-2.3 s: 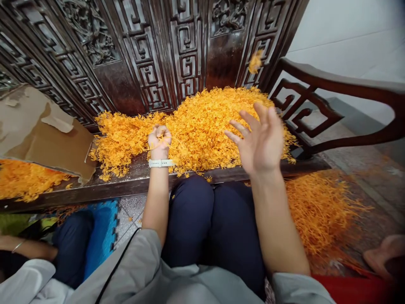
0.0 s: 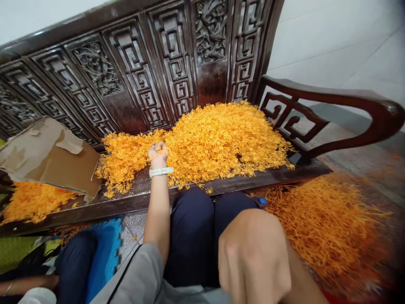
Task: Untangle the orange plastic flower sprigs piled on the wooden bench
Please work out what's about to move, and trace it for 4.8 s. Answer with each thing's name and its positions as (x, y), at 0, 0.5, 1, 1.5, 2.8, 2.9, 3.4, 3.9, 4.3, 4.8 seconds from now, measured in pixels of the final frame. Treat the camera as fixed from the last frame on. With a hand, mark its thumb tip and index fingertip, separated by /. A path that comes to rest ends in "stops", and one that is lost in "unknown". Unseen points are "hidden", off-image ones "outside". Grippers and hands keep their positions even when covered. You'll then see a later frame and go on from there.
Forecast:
orange plastic flower sprig: hidden (178, 147) (171, 150) (168, 149) hidden hidden hidden hidden hidden hidden
right hand: outside/(280, 299) (192, 165)/(196, 153) (191, 215)/(197, 211) (247, 134)/(214, 148) (270, 200)/(265, 211) (260, 180)/(261, 185) (151, 174)/(147, 166) (139, 167)/(145, 163) (142, 162)/(143, 159) (139, 157)/(146, 158)

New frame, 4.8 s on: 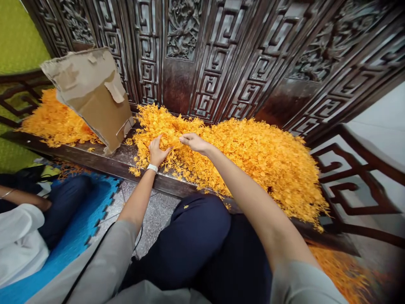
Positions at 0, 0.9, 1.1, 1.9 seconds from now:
orange plastic flower sprig: (177, 140) (384, 39) (381, 68) (238, 149)
left hand: (170, 145)/(161, 135) (167, 137)/(154, 127) unknown
right hand: (178, 137)/(185, 143) outside outside (261, 138)/(260, 153)

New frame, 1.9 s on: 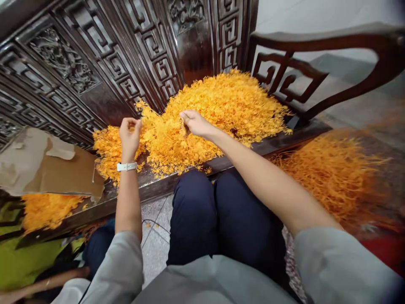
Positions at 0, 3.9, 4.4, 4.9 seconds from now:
orange plastic flower sprig: (166, 131) hidden (333, 121) (316, 126)
small orange plastic floret: (149, 225) hidden hidden (203, 188)

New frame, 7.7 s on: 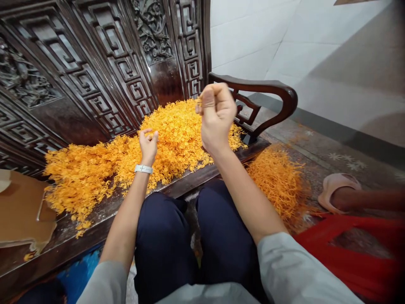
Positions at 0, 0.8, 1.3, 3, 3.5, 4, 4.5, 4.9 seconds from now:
orange plastic flower sprig: (161, 149) (162, 140) (156, 148) hidden (160, 146) (161, 146) (147, 150) (152, 146)
left hand: (160, 129)/(152, 130) (163, 129)/(159, 127) (157, 133)/(156, 139) unknown
right hand: (202, 94)/(189, 100) (174, 114)/(179, 120) (178, 118)/(183, 107) (170, 132)/(162, 136) (166, 133)/(169, 133) (167, 134)/(166, 125) (159, 192)/(159, 188) (154, 133)/(154, 130)

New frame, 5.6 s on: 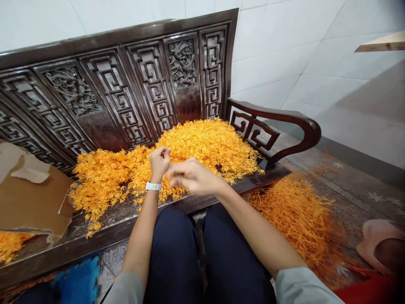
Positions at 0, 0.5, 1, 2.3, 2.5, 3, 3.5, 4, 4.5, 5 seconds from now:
orange plastic flower sprig: (167, 155) (162, 142) (155, 132) (166, 140) (164, 137) (128, 140) (166, 143) (157, 139) (153, 148) (176, 161)
left hand: (170, 151)/(170, 156) (162, 141)/(164, 146) (156, 136)/(159, 140) (179, 141)/(178, 145) (181, 139)/(181, 142) (143, 143)/(145, 149) (174, 142)/(176, 145) (161, 142)/(163, 147) (167, 150)/(166, 153) (185, 165)/(182, 161)
right hand: (173, 185)/(171, 190) (195, 134)/(193, 132) (203, 138)/(203, 145) (216, 135)/(212, 150) (217, 138)/(210, 150) unknown

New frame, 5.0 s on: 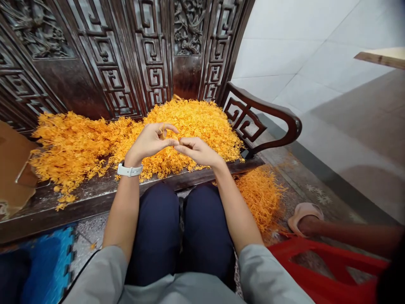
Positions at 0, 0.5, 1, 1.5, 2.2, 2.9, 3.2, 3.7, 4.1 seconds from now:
orange plastic flower sprig: (170, 137) (176, 137) (136, 128) (153, 115) (158, 127) (151, 122) (124, 97) (145, 99) (139, 103)
left hand: (179, 142)/(176, 138) (183, 143)/(174, 145) (140, 128)/(137, 132) (157, 131)/(160, 118) (171, 122)/(169, 123) (156, 115)/(158, 122) (129, 106)/(140, 107) (144, 107)/(156, 107) (136, 106)/(145, 116)
right hand: (176, 147)/(185, 154) (219, 117)/(210, 131) (262, 119)/(249, 136) (203, 117)/(203, 107) (181, 128)/(183, 119) (175, 169)/(176, 170) (209, 170)/(192, 172) (172, 139)/(171, 140) (180, 139)/(178, 149)

